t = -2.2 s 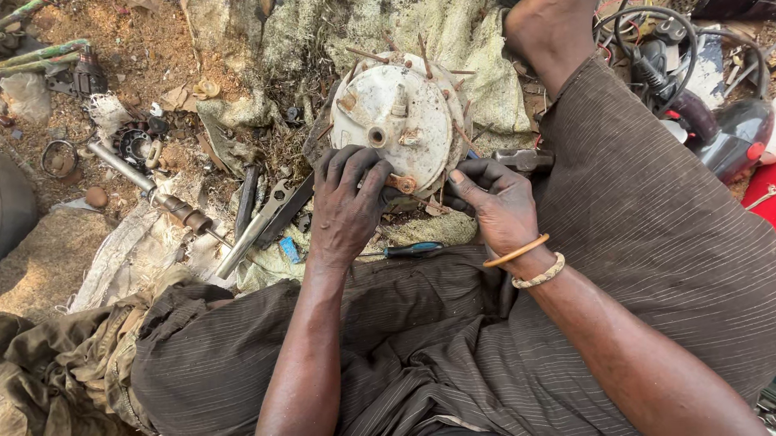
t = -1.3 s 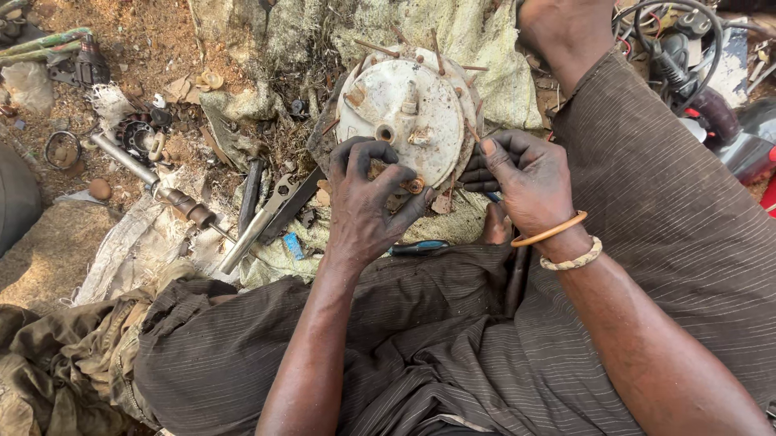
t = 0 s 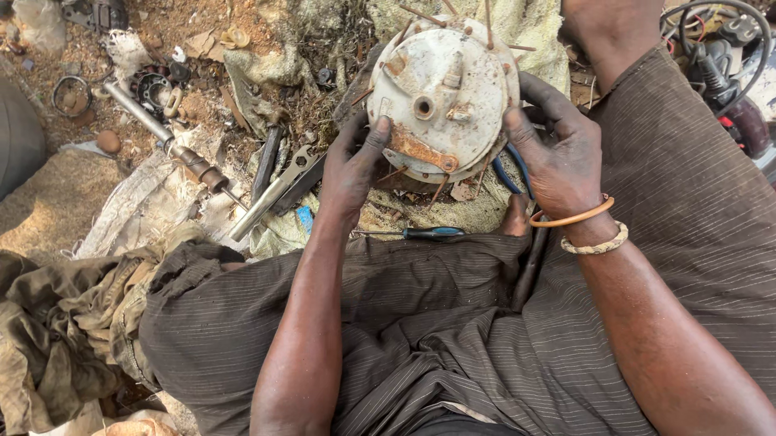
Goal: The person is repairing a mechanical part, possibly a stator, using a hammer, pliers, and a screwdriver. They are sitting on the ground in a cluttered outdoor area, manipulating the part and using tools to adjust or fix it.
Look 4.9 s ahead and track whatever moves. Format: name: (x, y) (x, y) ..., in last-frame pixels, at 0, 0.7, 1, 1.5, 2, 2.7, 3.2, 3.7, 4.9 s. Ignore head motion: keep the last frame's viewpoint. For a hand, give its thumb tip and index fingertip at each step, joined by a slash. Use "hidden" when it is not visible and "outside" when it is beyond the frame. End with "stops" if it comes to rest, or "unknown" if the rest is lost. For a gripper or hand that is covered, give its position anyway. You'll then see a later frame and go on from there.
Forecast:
white round metal wheel hub with rusty lever: (436, 103) (429, 112) (412, 124) (406, 116) (393, 116) (394, 111) (397, 114) (397, 118) (404, 112)
steel hammer with metal handle: (537, 242) (537, 242) (537, 242) (537, 242) (537, 242) (537, 242) (562, 224) (626, 225) outside
left hand: (384, 124)/(372, 113) (389, 147)/(360, 133) (382, 152)/(343, 139) (350, 157)/(338, 133) (317, 142)/(325, 131) (279, 145)/(271, 132) (372, 105)/(342, 82) (398, 79)/(365, 50) (416, 75)/(399, 43)
right hand: (511, 117)/(523, 80) (500, 137)/(509, 102) (476, 151)/(482, 122) (476, 142)/(474, 134) (462, 151)/(459, 150) (530, 192)/(553, 178) (529, 175)/(529, 184) (543, 188)/(549, 169) (674, 189)/(744, 161)

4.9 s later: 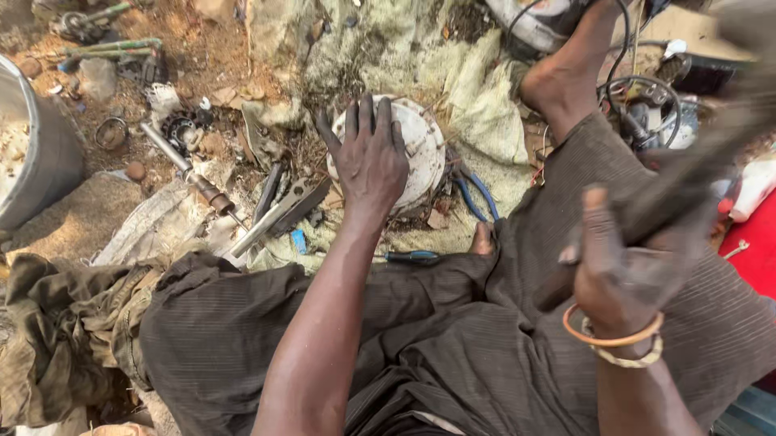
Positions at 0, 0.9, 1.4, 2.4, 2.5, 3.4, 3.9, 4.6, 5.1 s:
steel hammer with metal handle: (679, 182) (465, 241) (616, 215) (678, 242) (638, 239) (517, 218) (473, 239) (553, 238) (511, 246)
left hand: (394, 123)/(382, 99) (393, 120)/(382, 96) (391, 123)/(378, 99) (414, 131)/(409, 106) (415, 131)/(409, 106) (419, 139)/(402, 101) (418, 138)/(410, 102) (425, 136)/(419, 100) (428, 137)/(423, 99)
right hand: (582, 202)/(629, 179) (445, 252)/(469, 218) (530, 219)/(549, 215) (602, 216)/(626, 216) (566, 211)/(573, 227) (477, 241)/(492, 232) (444, 245)/(459, 244) (504, 271)/(525, 263) (484, 263)/(496, 248)

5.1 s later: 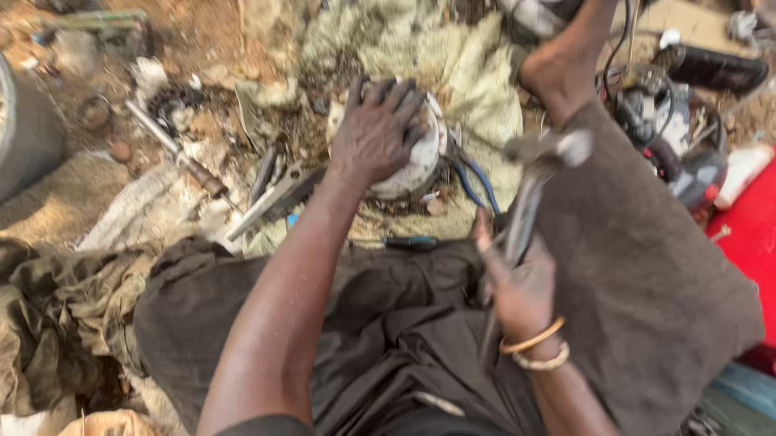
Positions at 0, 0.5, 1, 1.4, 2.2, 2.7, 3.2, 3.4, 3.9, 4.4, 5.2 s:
steel hammer with metal handle: (519, 230) (491, 214) (468, 240) (528, 215) (451, 248) (454, 232) (487, 221) (652, 232) (568, 210) (525, 228) (468, 254)
left hand: (429, 122)/(423, 83) (425, 125)/(417, 85) (426, 127)/(419, 90) (420, 123)/(387, 81) (492, 69)/(495, 65) (469, 101)/(464, 87) (388, 103)/(353, 83) (393, 105)/(363, 84) (409, 108)/(388, 80) (411, 104)/(389, 75) (431, 103)/(408, 72)
right hand: (482, 249)/(494, 234) (461, 229)/(481, 234) (440, 238)/(469, 203) (491, 220)/(504, 220) (431, 237)/(440, 236) (436, 222)/(451, 224) (463, 220)/(474, 220) (567, 213)/(583, 222) (511, 235)/(528, 235) (485, 249)/(501, 248) (449, 248)/(454, 252)

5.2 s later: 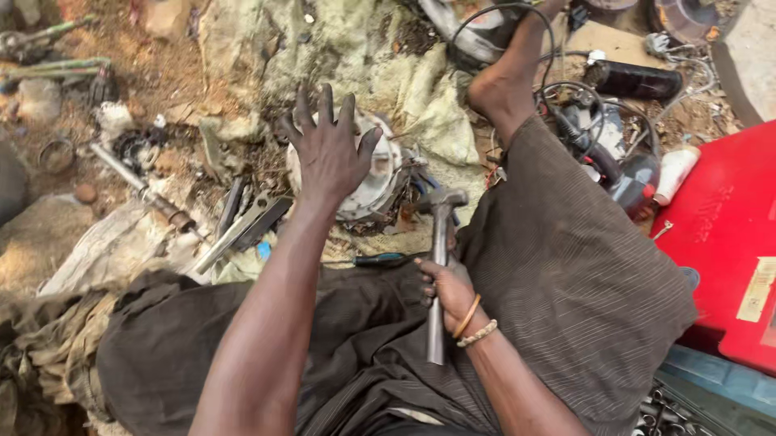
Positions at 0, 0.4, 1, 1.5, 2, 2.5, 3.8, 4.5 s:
steel hammer with metal handle: (438, 266) (405, 247) (402, 270) (467, 201) (545, 232) (433, 291) (414, 274) (593, 285)
left hand: (385, 126)/(362, 99) (490, 180)/(499, 167) (423, 140)/(402, 115) (366, 133)/(337, 113) (371, 132)/(342, 108) (376, 132)/(348, 104) (419, 119)/(416, 113) (365, 127)/(343, 111)
right hand: (419, 262)/(424, 266) (399, 277)/(382, 273) (382, 261)/(386, 266) (434, 227)/(449, 226) (502, 263)/(519, 258) (406, 283)/(416, 280) (394, 262)/(401, 267) (494, 247)/(524, 247)

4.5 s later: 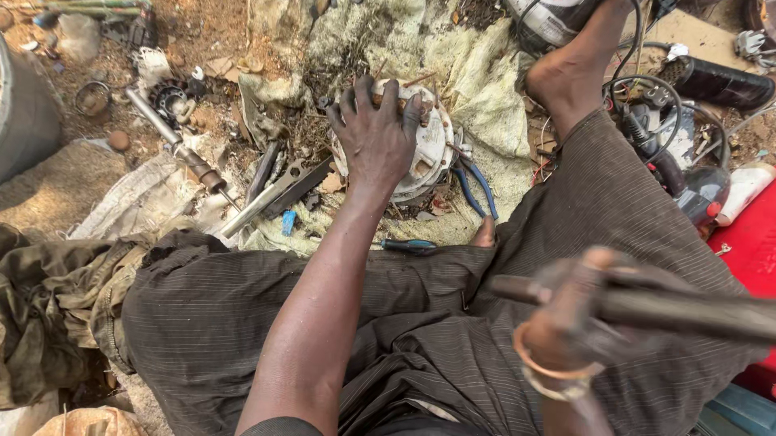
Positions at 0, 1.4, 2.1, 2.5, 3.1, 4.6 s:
steel hammer with metal handle: (667, 312) (468, 268) (471, 245) (530, 239) (472, 262) (506, 252)
left hand: (415, 104)/(390, 83) (418, 101)/(397, 80) (419, 97)/(399, 71) (410, 137)/(396, 118) (445, 211)/(445, 192) (434, 95)/(411, 56)
right hand: (553, 254)/(587, 258) (440, 261)/(453, 266) (441, 278)/(454, 278) (484, 261)/(497, 267) (463, 247)/(466, 251) (472, 272)/(485, 275)

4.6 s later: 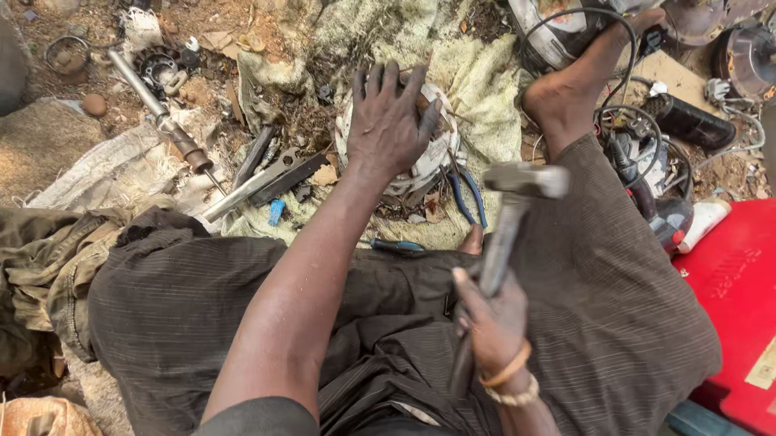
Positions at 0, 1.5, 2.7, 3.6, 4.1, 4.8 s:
steel hammer with metal handle: (495, 260) (558, 246) (437, 278) (412, 280) stops
left hand: (439, 100)/(419, 59) (434, 115)/(413, 71) (378, 256)/(381, 255) (380, 248)/(376, 239) (387, 250)/(375, 238) (388, 254)/(375, 243)
right hand: (461, 278)/(473, 281) (470, 241)/(478, 255) (422, 260)/(418, 260) (461, 199)/(466, 187) (469, 175)/(472, 173) (431, 199)/(438, 178)

